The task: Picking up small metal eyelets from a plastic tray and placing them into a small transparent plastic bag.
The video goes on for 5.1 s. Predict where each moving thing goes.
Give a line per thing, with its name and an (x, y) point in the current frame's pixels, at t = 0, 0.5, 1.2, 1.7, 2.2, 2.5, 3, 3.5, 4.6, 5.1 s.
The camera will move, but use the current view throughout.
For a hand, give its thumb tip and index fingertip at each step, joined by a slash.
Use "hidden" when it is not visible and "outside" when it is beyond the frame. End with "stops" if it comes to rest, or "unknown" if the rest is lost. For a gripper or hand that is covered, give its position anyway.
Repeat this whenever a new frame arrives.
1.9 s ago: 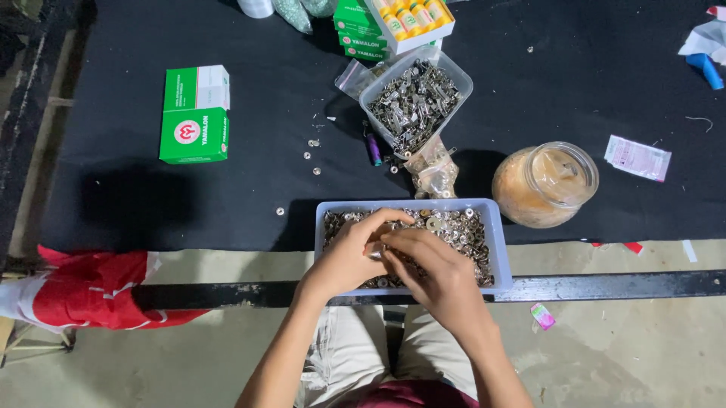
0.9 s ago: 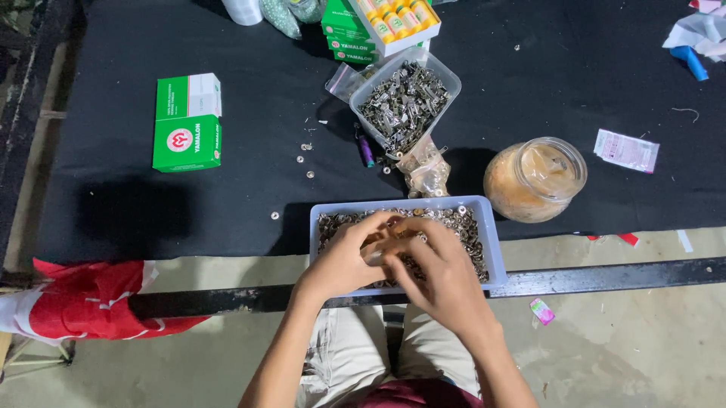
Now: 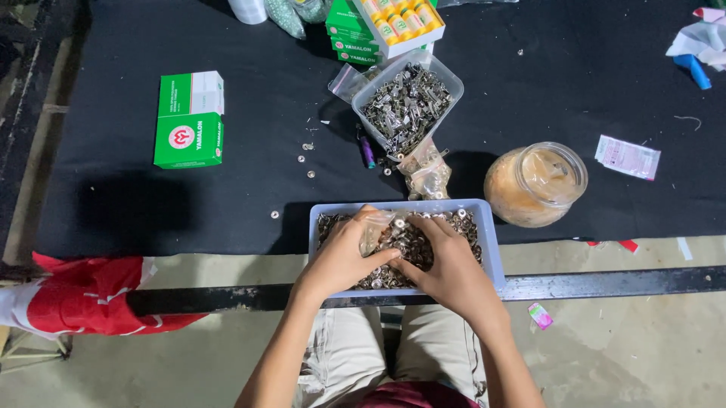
small transparent plastic bag: (374, 231) (372, 236) (375, 243) (373, 242) (373, 244) (378, 247) (379, 246) (370, 238) stops
small metal eyelet: hidden hidden (405, 241) (405, 237) (402, 241) (403, 241) (434, 232) (452, 225) hidden hidden
left hand: (398, 253)/(388, 224) (396, 243)/(400, 218) (397, 248)/(403, 233) (392, 241)/(400, 236) (392, 244)/(402, 240) (397, 250)/(404, 246) (398, 252)/(402, 236) (392, 237)/(400, 230) (378, 250)/(378, 248) (385, 252)/(388, 237)
right hand: (397, 261)/(408, 214) (419, 258)/(409, 223) (415, 250)/(403, 232) (424, 249)/(409, 229) (411, 250)/(403, 235) (409, 244)/(398, 239) (437, 236)/(435, 226) (461, 229)/(444, 212) (386, 245)/(376, 240) (384, 264)/(376, 247)

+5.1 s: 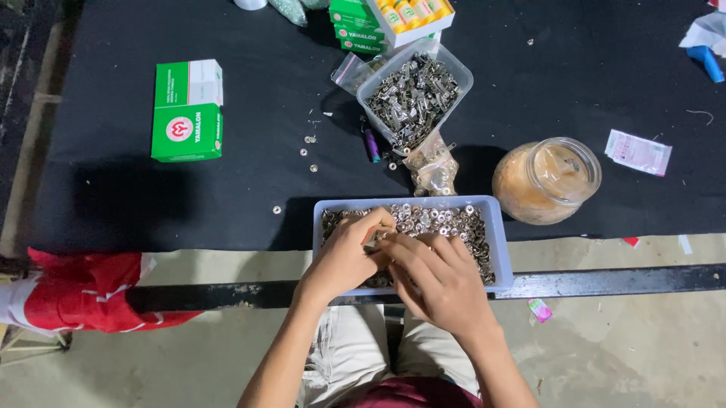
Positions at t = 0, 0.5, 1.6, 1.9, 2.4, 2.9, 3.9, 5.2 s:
small transparent plastic bag: (375, 240) (375, 234) (379, 239) (381, 240) (379, 239) (379, 241) (373, 241) (378, 210)
left hand: (393, 250)/(395, 235) (398, 242)/(395, 230) (398, 239)/(406, 233) (401, 239)/(406, 227) (406, 246)/(394, 242) (402, 250)/(394, 238) (391, 250)/(392, 233) (395, 220)/(387, 224)
right hand: (393, 263)/(385, 246) (415, 257)/(407, 235) (414, 236)/(408, 225) (415, 238)/(413, 227) (421, 238)/(425, 227) (390, 235)/(392, 228) (383, 245)/(380, 242) (393, 255)/(390, 234)

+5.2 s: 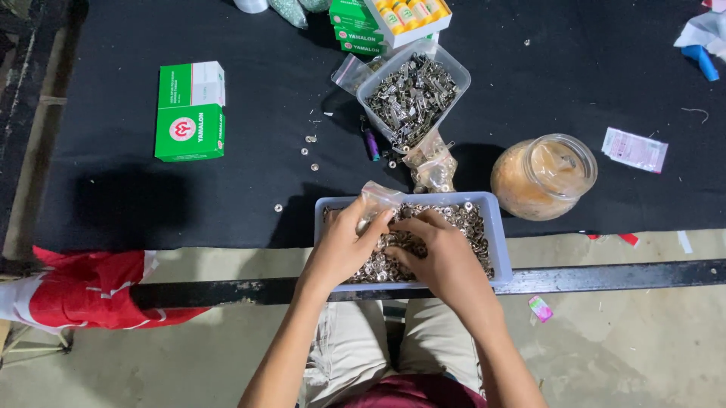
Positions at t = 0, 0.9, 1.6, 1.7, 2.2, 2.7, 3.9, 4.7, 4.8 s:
small transparent plastic bag: (378, 206) (376, 217) (387, 232) (387, 230) (371, 223) stops
left hand: (394, 216)/(387, 220) (400, 235)/(396, 213) (408, 255)/(400, 230) (406, 251)/(404, 230) (395, 231)/(397, 224) stops
right hand: (393, 252)/(390, 231) (413, 229)/(402, 222) (425, 225)/(422, 212) (427, 225)/(419, 214) (418, 228)/(404, 221) (405, 231)/(401, 219) (410, 231)/(401, 221) (408, 234)/(404, 222) (412, 231)/(407, 220)

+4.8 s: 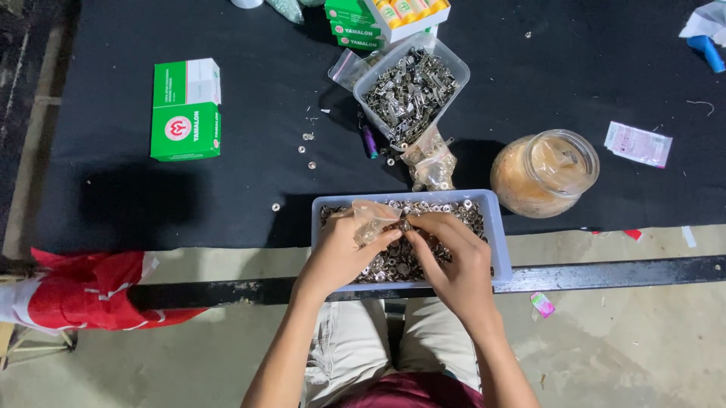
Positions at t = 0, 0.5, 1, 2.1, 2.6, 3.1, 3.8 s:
small transparent plastic bag: (371, 222) (367, 222) (368, 227) (396, 232) (391, 235) (378, 212) (380, 219)
small metal eyelet: (404, 224) (402, 227) (404, 229) (418, 231) hidden hidden hidden
left hand: (396, 232)/(397, 224) (394, 233)/(395, 225) (395, 235)/(396, 228) (412, 246)/(411, 213) (409, 246)/(415, 204) (388, 216)/(381, 215) (402, 213)/(392, 233)
right hand: (410, 231)/(405, 219) (408, 237)/(406, 234) (412, 237)/(404, 225) (422, 227)/(419, 224) (422, 234)/(399, 225) (420, 225)/(416, 207) (399, 241)/(406, 215)

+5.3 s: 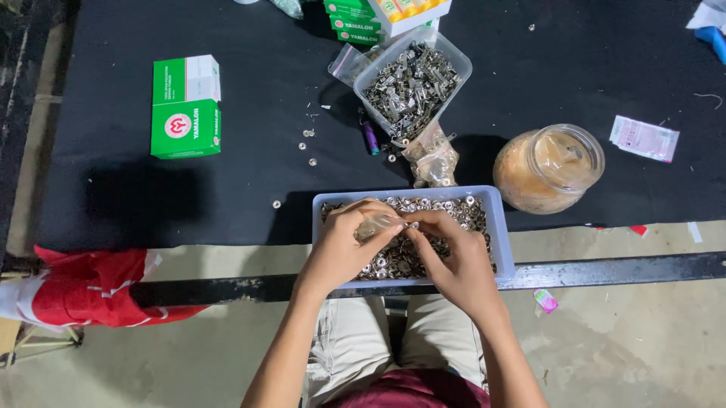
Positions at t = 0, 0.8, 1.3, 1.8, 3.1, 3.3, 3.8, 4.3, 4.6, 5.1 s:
small transparent plastic bag: (373, 224) (374, 225) (375, 227) (374, 224) (372, 223) (370, 223) (369, 224) (371, 221) (384, 228) (365, 207)
left hand: (394, 226)/(400, 221) (397, 230)/(404, 215) (396, 230)/(407, 216) (392, 228)/(404, 216) (391, 225)/(399, 215) (391, 223)/(399, 212) (393, 224)/(399, 213) (397, 225)/(400, 209) (406, 234)/(405, 212) (387, 208)/(377, 208)
right hand: (414, 231)/(401, 217) (424, 229)/(414, 215) (424, 226)/(416, 217) (410, 227)/(400, 219) (410, 228)/(406, 218) (407, 232)/(405, 219) (410, 228)/(401, 217) (413, 227)/(405, 218) (414, 227)/(410, 219) (418, 214)/(420, 199)

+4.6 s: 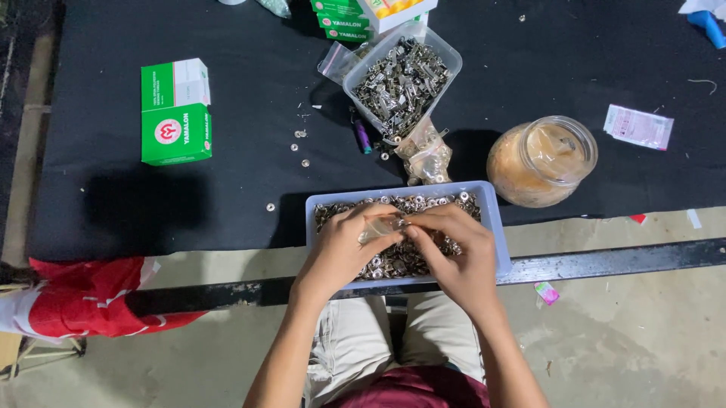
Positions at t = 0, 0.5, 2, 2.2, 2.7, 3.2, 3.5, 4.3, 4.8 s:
small transparent plastic bag: (378, 228) (358, 207) (343, 212) (331, 208) (347, 207) (365, 211) (355, 209) (367, 224) (373, 220)
left hand: (400, 233)/(398, 211) (379, 208)/(370, 208) (361, 198)/(364, 198) (346, 193)/(350, 189) (364, 202)/(363, 188) (384, 210)/(385, 209) (372, 209)/(374, 201) (384, 243)/(380, 206) (391, 234)/(394, 207)
right hand: (408, 226)/(403, 218) (411, 213)/(413, 198) (375, 274)/(386, 210) (367, 267)/(384, 215) (437, 230)/(418, 214) (419, 227)/(408, 216) (412, 230)/(381, 207) (398, 261)/(397, 217) (398, 266)/(395, 245)

